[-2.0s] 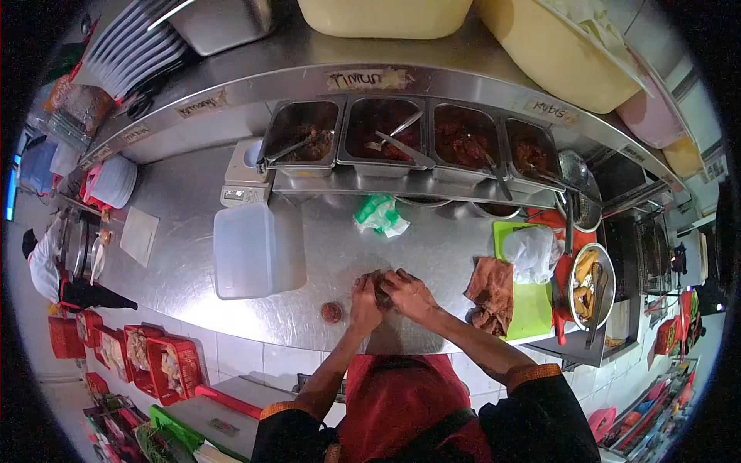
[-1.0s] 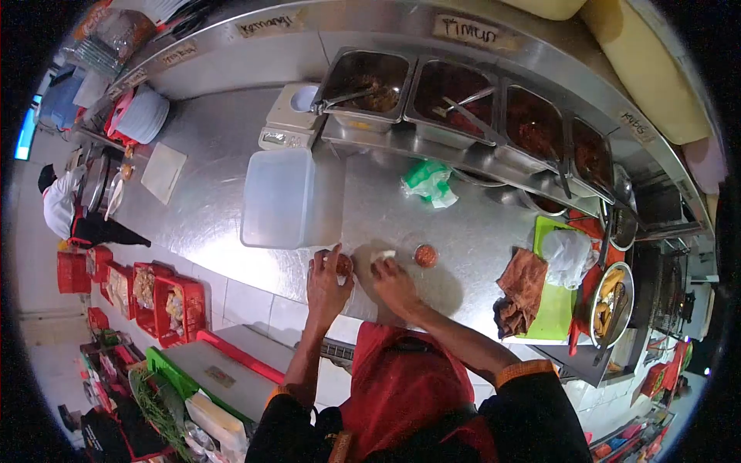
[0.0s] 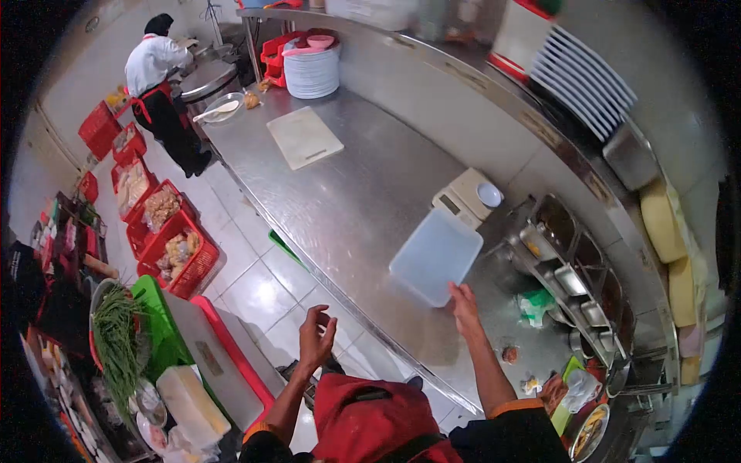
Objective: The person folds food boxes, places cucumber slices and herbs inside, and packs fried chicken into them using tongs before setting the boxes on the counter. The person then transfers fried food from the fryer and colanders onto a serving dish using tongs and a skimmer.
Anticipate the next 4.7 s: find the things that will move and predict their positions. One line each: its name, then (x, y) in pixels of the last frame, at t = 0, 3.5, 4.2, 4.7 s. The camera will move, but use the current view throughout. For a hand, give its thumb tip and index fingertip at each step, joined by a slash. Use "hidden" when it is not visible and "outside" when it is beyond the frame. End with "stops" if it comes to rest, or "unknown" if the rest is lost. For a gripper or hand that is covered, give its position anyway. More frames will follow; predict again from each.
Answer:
translucent lidded plastic container: (437, 256) hidden (412, 155) (412, 155)
yellow cardboard food box: hidden outside (392, 195) (387, 243)
left hand: (334, 320)/(326, 308) (255, 27)/(275, 34) (363, 153)/(377, 137) (354, 209)/(350, 215)
right hand: (449, 288)/(449, 292) (242, 11)/outside (380, 220)/(439, 231) (362, 285)/(394, 281)

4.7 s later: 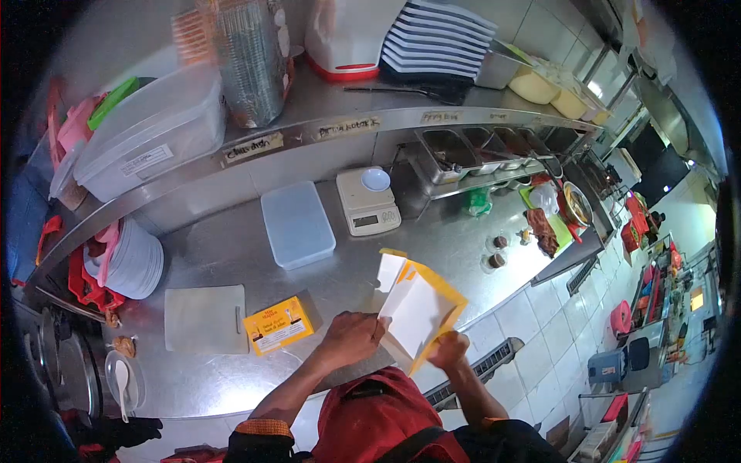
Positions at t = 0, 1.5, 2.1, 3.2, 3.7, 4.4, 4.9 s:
yellow cardboard food box: (418, 310) (437, 284) stops
yellow cardboard food box: (278, 325) (327, 322) (357, 304) (397, 287) stops
few pale cucumber slices: hidden hidden hidden hidden hidden (556, 68) (557, 91)
left hand: (386, 329)/(377, 332) (334, 333)/(310, 310) (339, 340)/(325, 336) unknown
right hand: (430, 343)/(428, 313) (341, 337)/(323, 299) (386, 322)/(361, 294) unknown

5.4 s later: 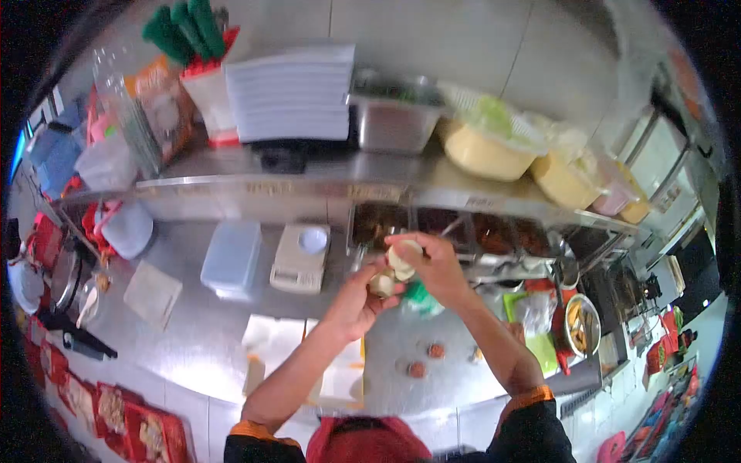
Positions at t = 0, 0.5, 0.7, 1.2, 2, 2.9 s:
few pale cucumber slices: (395, 267) (340, 351) (340, 355) (347, 358) (361, 367) (362, 385)
left hand: (373, 261)/(390, 264) (310, 336)/(340, 341) (311, 340)/(339, 344) (327, 353)/(340, 348) (305, 382)/(304, 381) (324, 424)/(335, 415)
right hand: (400, 250)/(391, 239) (353, 339)/(344, 334) (354, 341)/(344, 338) (374, 346)/(365, 339) (353, 373)/(356, 362) (366, 388)/(365, 379)

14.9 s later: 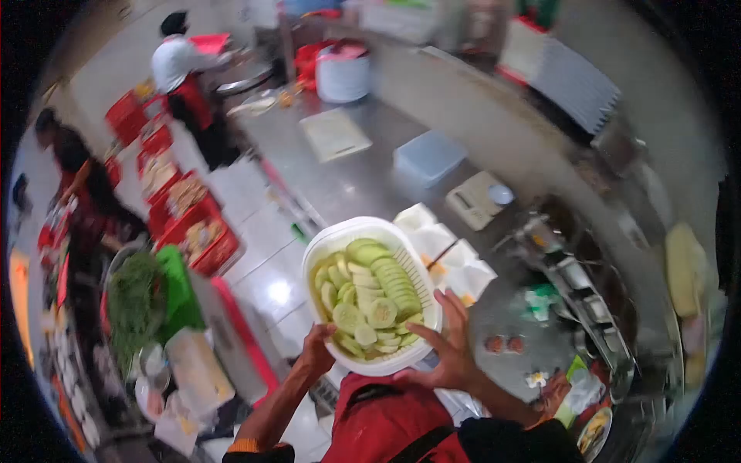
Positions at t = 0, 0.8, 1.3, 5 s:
white and yellow basket of cucumber slices: (370, 295) (587, 310) (645, 204) (651, 207)
small stack of cucumber slices: (423, 269) (485, 316) hidden hidden
left hand: (331, 329)/(348, 316) (607, 323)/(607, 318) (650, 215)/(638, 206) unknown
right hand: (406, 369)/(413, 327) (638, 390)/(648, 374) (672, 250)/(683, 244) unknown

